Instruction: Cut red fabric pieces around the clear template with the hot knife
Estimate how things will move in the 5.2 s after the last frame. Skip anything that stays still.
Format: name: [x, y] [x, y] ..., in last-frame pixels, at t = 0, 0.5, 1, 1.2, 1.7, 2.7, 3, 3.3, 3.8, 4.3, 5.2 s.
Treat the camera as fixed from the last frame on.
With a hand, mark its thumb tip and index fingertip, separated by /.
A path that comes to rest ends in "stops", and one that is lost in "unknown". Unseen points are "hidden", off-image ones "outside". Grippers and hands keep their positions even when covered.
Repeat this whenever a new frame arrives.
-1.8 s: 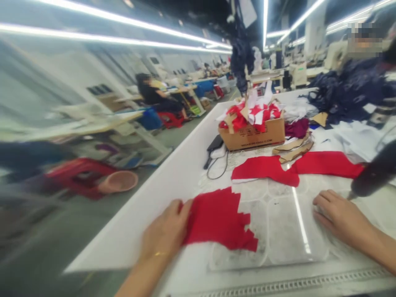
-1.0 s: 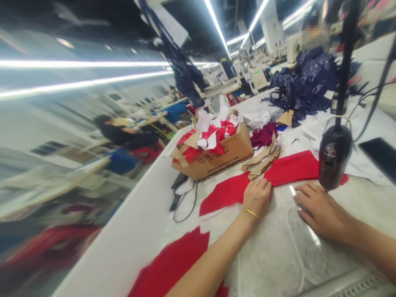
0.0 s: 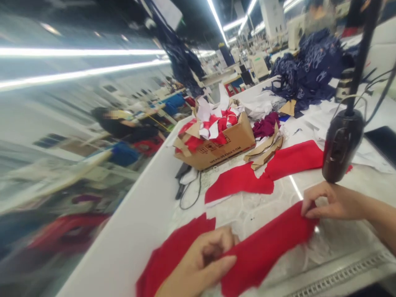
black hot knife: [340, 146] [340, 146] [340, 146] [340, 146] [340, 146] [340, 146] [340, 146] [340, 146] [340, 146] [340, 146] [347, 137]
red fabric piece: [269, 246] [283, 235] [276, 238] [269, 243] [251, 273] stops
sheer red fabric piece: [238, 181] [238, 181] [238, 181] [238, 181] [238, 181] [229, 186] [228, 186] [235, 191] outside [269, 255] [258, 240]
left hand: [238, 248]/[218, 262] [257, 254]/[261, 230] [253, 272]/[259, 242] [255, 262]/[261, 239] [265, 195]/[268, 196] [263, 198]/[266, 199] [264, 197]/[262, 195] [236, 191]/[238, 193] outside [245, 237]/[243, 243] [315, 241]/[306, 207]
right hand: [304, 212]/[302, 217] [306, 201]/[299, 204] [312, 178]/[301, 171] [310, 179]/[302, 174] [303, 192]/[297, 190] [274, 191]/[267, 194] [269, 189]/[267, 193] [269, 189]/[271, 194] [341, 237]/[338, 243] [313, 192]/[314, 193] [316, 160]/[329, 145]

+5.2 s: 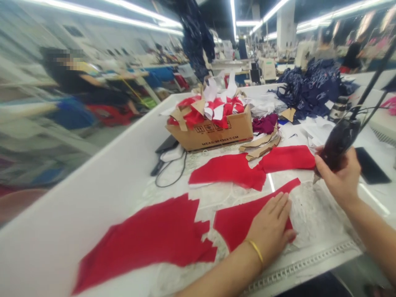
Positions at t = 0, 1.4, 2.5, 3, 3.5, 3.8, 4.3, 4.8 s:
black hot knife: [338, 145] [334, 142] [332, 193] [329, 192] [270, 222] [252, 224] [269, 222] [282, 220]
left hand: [295, 232]/[292, 202] [307, 219]/[297, 191] [293, 266]/[286, 225] [254, 247]/[263, 222] [216, 256]/[240, 230] [218, 257]/[241, 233] [217, 256]/[238, 235] [216, 254]/[237, 234]
right hand: [314, 156]/[325, 147] [307, 149]/[320, 145] [288, 216]/[301, 196] [295, 208]/[296, 192] [223, 247]/[238, 232] [200, 259]/[218, 241] unknown

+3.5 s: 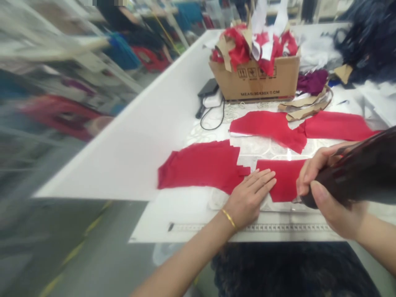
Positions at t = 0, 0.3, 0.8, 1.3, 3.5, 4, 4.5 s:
black hot knife: [359, 173] [334, 171] [344, 175] [353, 179] hidden [280, 121] [284, 130]
left hand: [255, 194]/[280, 180] [257, 195]/[279, 182] [257, 194]/[277, 183] [256, 192]/[276, 182] [259, 197]/[269, 189] [263, 201]/[271, 193] [267, 208]/[274, 200]
right hand: [301, 183]/[307, 175] [272, 186]/[286, 178] unknown

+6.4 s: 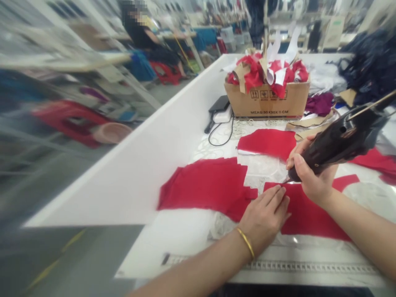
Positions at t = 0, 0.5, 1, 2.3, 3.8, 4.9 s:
black hot knife: [337, 144] [348, 143] [368, 148] outside outside outside
red fabric piece: [308, 213] [308, 213] [308, 213] [308, 213] [299, 223] [220, 186]
sheer red fabric piece: [308, 213] [308, 213] [308, 213] [308, 213] [299, 223] [220, 186]
left hand: [289, 209]/[288, 198] [293, 213]/[293, 202] [307, 212]/[310, 205] [304, 213]/[312, 206] [283, 220]/[270, 227] [167, 201]/[182, 198]
right hand: [291, 154]/[301, 152] [300, 154]/[308, 149] [318, 155]/[328, 147] [372, 148]/[385, 141] unknown

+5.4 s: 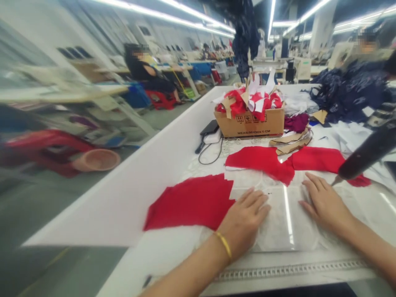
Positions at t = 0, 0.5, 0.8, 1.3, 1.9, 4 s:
red fabric piece: [319, 159] [316, 167] [315, 201] [296, 208] [285, 206] [285, 206]
left hand: [253, 213]/[267, 208] [301, 200]/[309, 189] [277, 222]/[295, 217] [257, 231]/[275, 222] [346, 283]/[347, 249] [243, 226]/[254, 216]
right hand: [300, 196]/[300, 185] [319, 181]/[311, 174] [325, 176]/[320, 166] [326, 198]/[318, 197] [336, 204]/[327, 203] [304, 215]/[304, 217]

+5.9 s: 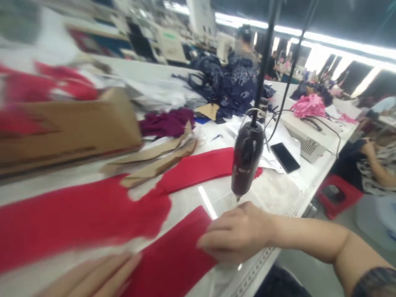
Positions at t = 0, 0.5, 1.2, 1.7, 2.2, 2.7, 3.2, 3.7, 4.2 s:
sheer red fabric piece: [80, 219] [80, 219] [80, 219] [75, 220] [149, 243] [170, 246] [172, 275] [174, 270] [164, 277]
right hand: [211, 247]/[204, 245] [180, 248]/[184, 248] [195, 227]/[185, 231] [152, 227]/[158, 233] [229, 235]/[222, 246] [244, 226]/[235, 233] [260, 220]/[253, 227] [268, 221]/[261, 226] [262, 204]/[265, 172]

